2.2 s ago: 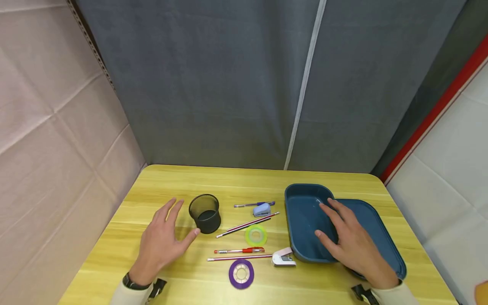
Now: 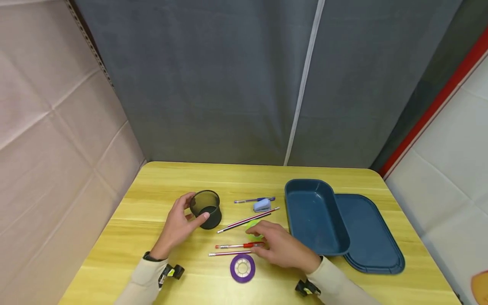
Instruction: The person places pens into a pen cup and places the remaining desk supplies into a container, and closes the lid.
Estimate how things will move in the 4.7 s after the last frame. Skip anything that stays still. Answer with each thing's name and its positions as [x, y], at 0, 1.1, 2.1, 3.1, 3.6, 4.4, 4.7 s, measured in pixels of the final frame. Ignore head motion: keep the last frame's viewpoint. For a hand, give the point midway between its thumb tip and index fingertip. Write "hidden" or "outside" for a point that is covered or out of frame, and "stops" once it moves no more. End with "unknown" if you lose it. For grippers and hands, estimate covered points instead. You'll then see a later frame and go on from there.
red pencil with eraser: [239, 252] [240, 253] [240, 254] [240, 253] [239, 244] [233, 217] [228, 201]
right hand: [248, 244] [245, 252] [248, 256] [249, 254] [249, 249] [241, 226] [233, 215]

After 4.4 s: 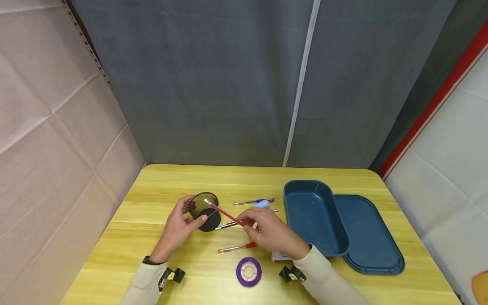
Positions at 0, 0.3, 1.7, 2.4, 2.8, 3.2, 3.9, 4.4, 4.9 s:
red pencil with eraser: [232, 218] [226, 203] [213, 183] [215, 201] [216, 203] [212, 200] stops
right hand: [239, 227] [231, 216] [210, 192] [213, 191] [218, 192] [222, 196] [224, 219] [228, 234] [234, 244]

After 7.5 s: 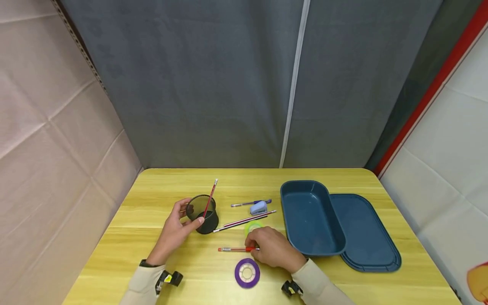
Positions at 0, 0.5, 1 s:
clear pen with red cap: [242, 250] [241, 245] [241, 237]
right hand: [249, 254] [248, 250] [248, 238]

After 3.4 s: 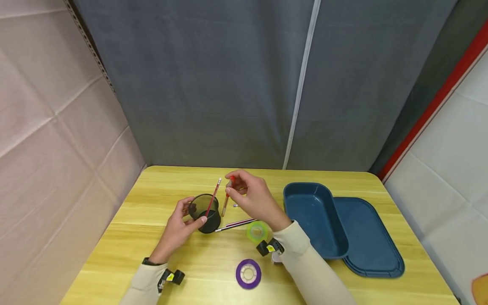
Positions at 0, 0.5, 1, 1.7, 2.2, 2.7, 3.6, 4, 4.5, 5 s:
clear pen with red cap: [227, 197] [214, 195] [213, 202] [214, 205] [209, 206] stops
dark pencil with eraser: [242, 224] [242, 224] [242, 224] [242, 224] [242, 224] [242, 224] [242, 224] [238, 227] [237, 229] [237, 233]
right hand: [224, 187] [211, 182] [210, 188] [212, 197] [215, 199] [221, 199] [224, 222] [225, 230] [227, 232] [228, 234]

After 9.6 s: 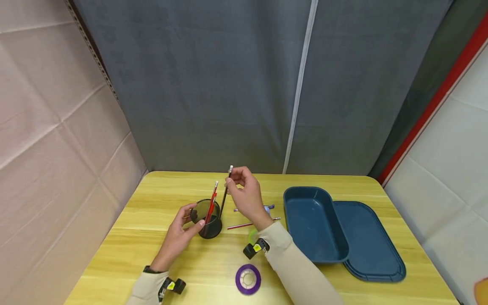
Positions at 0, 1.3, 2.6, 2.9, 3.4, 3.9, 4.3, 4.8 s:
dark pencil with eraser: [226, 192] [215, 204] stops
right hand: [226, 178] [228, 188] [238, 220] [240, 224] [242, 226] [243, 229] [242, 229] [240, 226]

